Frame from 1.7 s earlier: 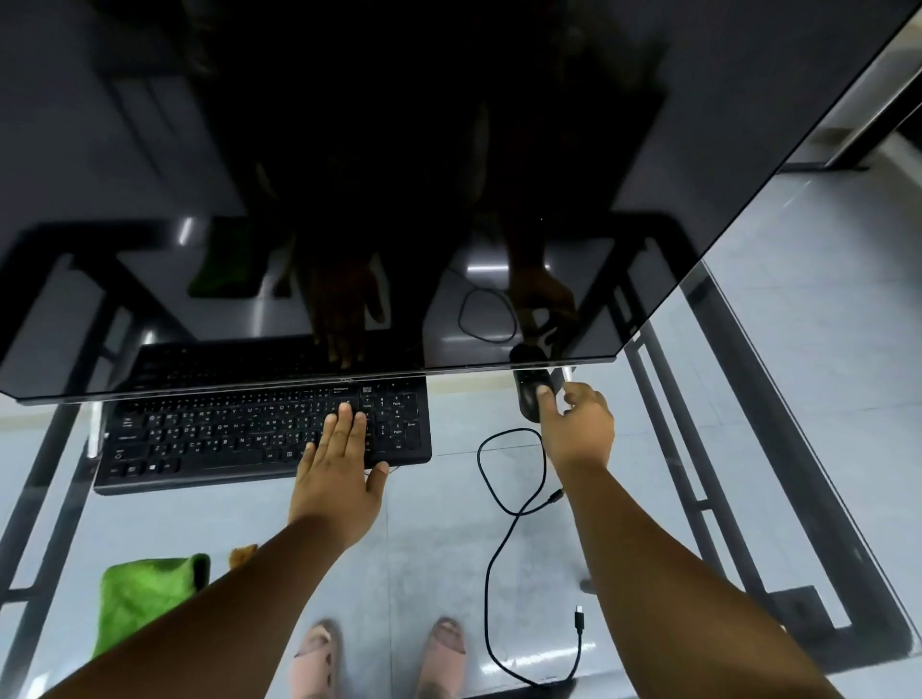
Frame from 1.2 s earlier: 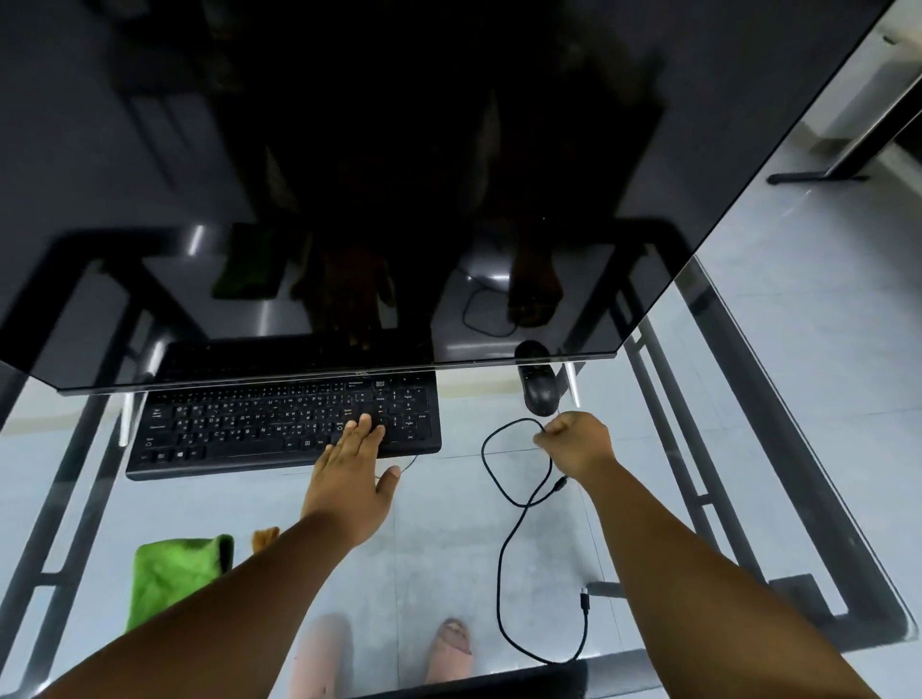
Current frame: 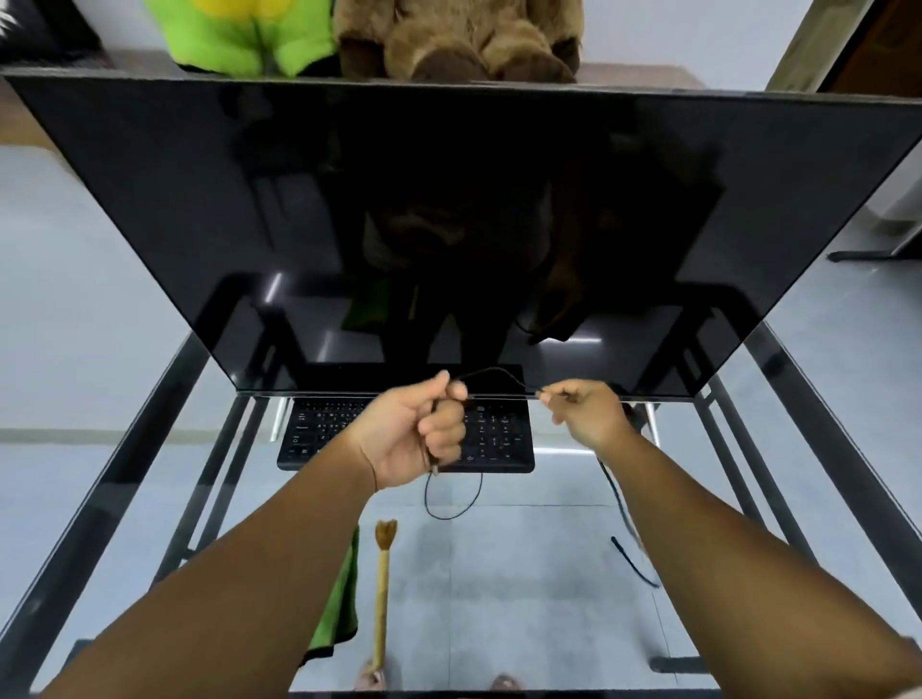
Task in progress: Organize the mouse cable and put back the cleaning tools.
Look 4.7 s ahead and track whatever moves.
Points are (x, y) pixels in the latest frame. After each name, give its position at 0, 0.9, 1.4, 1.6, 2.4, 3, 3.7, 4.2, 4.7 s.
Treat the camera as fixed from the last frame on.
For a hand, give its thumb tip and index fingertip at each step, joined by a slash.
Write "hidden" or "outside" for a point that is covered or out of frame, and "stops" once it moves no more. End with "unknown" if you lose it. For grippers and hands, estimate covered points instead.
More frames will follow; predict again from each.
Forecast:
black USB cable: (536, 392) (496, 363) (376, 377) (423, 396) (453, 405) (467, 381) (476, 379) (486, 389) (477, 380)
left hand: (450, 374)/(461, 398) (454, 432)/(486, 461) (339, 354)/(349, 342) (344, 356)/(342, 359) (437, 362)/(438, 401) (436, 344)/(438, 382) (446, 344)/(450, 385) (455, 377)/(469, 396) (451, 379)/(466, 387)
right hand: (540, 394)/(538, 398) (500, 350)/(508, 363) (493, 428)/(489, 458) (495, 441)/(488, 465) (497, 387)/(498, 389) (507, 367)/(496, 368) (511, 368)/(502, 360) (516, 376)/(505, 362) (508, 370)/(505, 371)

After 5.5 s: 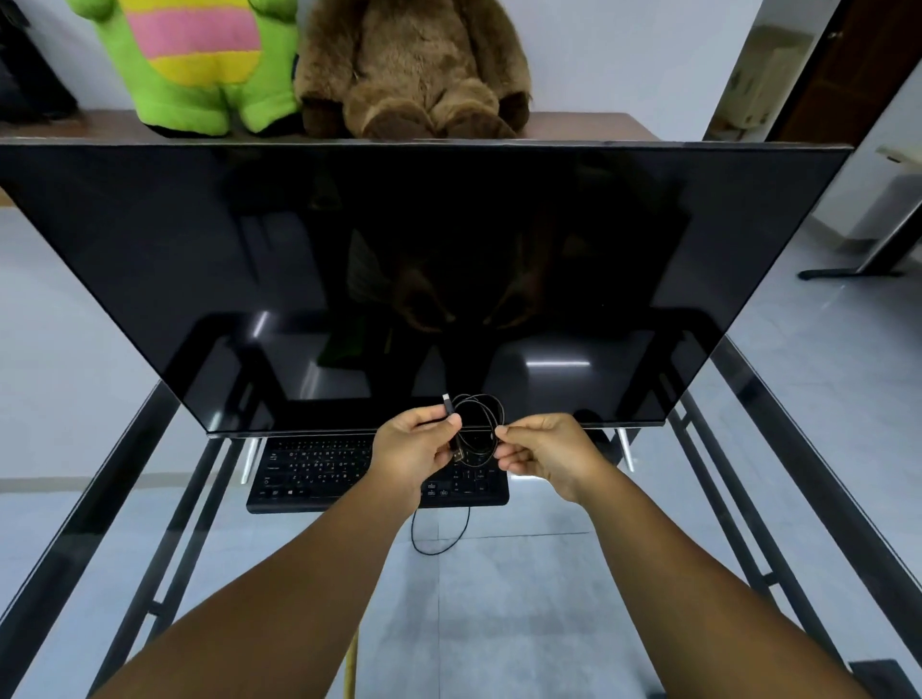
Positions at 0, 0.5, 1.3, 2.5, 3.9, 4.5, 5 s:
black USB cable: (475, 429) (514, 464) (545, 461) (545, 461) (545, 461) hidden hidden
green cleaning cloth: (293, 666) (293, 666) (293, 666) (293, 666) (222, 571) outside outside
small wooden brush: (351, 666) (351, 666) (351, 666) (351, 666) (344, 532) (3, 242) outside
left hand: (457, 420)/(449, 408) (498, 455)/(495, 449) (532, 447)/(523, 444) (394, 498)/(397, 491) (267, 508)/(256, 502) outside outside
right hand: (497, 431)/(495, 439) (555, 496)/(557, 464) (567, 518)/(580, 485) (501, 549)/(511, 514) (368, 510)/(384, 505) (149, 241)/(175, 235) outside

